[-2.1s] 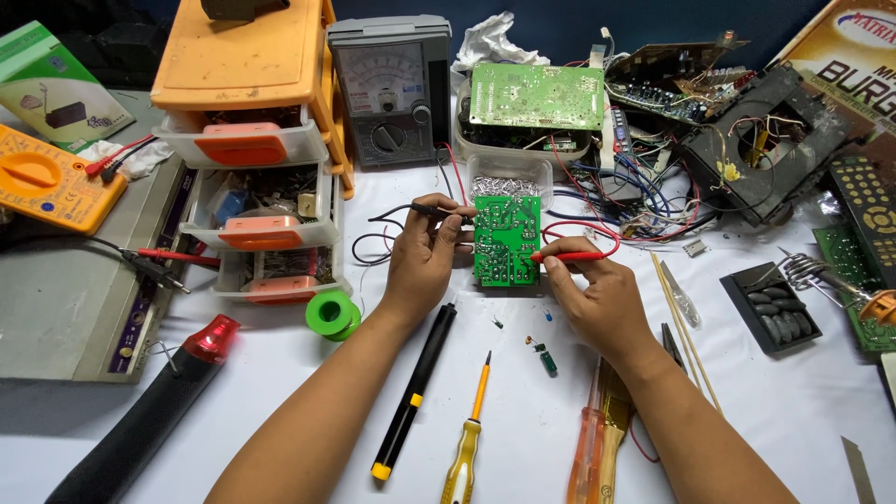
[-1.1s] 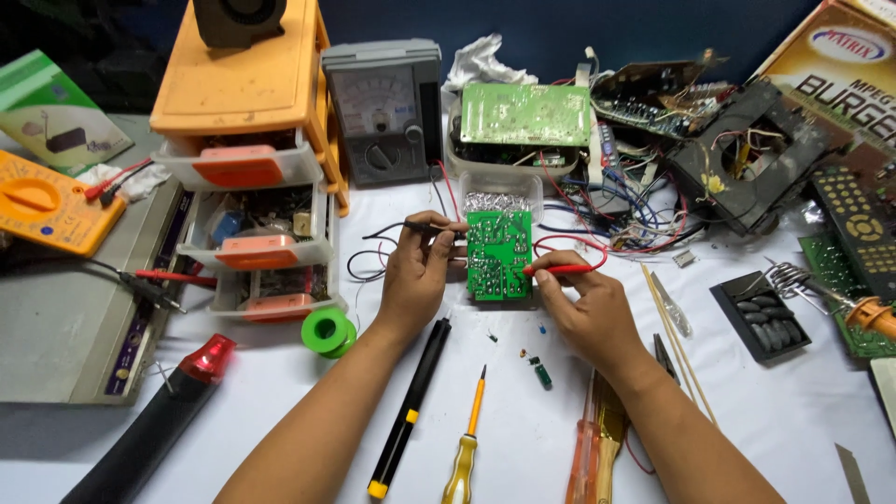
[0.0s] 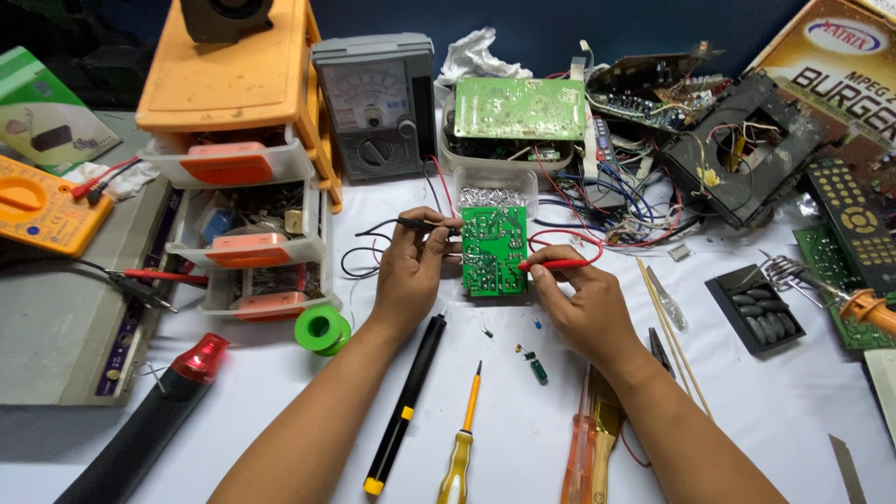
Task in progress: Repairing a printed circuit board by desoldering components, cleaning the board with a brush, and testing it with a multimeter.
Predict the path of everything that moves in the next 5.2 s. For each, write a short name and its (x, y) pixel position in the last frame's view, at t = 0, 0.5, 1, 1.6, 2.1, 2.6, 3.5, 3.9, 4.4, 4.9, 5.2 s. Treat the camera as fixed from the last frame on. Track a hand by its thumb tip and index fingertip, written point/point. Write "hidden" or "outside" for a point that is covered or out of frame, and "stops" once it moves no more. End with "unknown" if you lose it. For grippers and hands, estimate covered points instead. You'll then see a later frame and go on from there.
red multimeter probe: (557, 265) (570, 259) (572, 259) (566, 260) (566, 259) (567, 258) (547, 275) (544, 275) (543, 277) (559, 268) (554, 273)
right hand: (537, 266)/(528, 255) (554, 261)/(544, 257) (552, 264)/(542, 262) (551, 264)/(541, 261) (548, 265)/(541, 259) (548, 265)/(541, 257) (528, 280)/(521, 269) (524, 279)/(515, 269) (521, 282)/(512, 268) (534, 273)/(528, 264) (530, 282)/(523, 273)

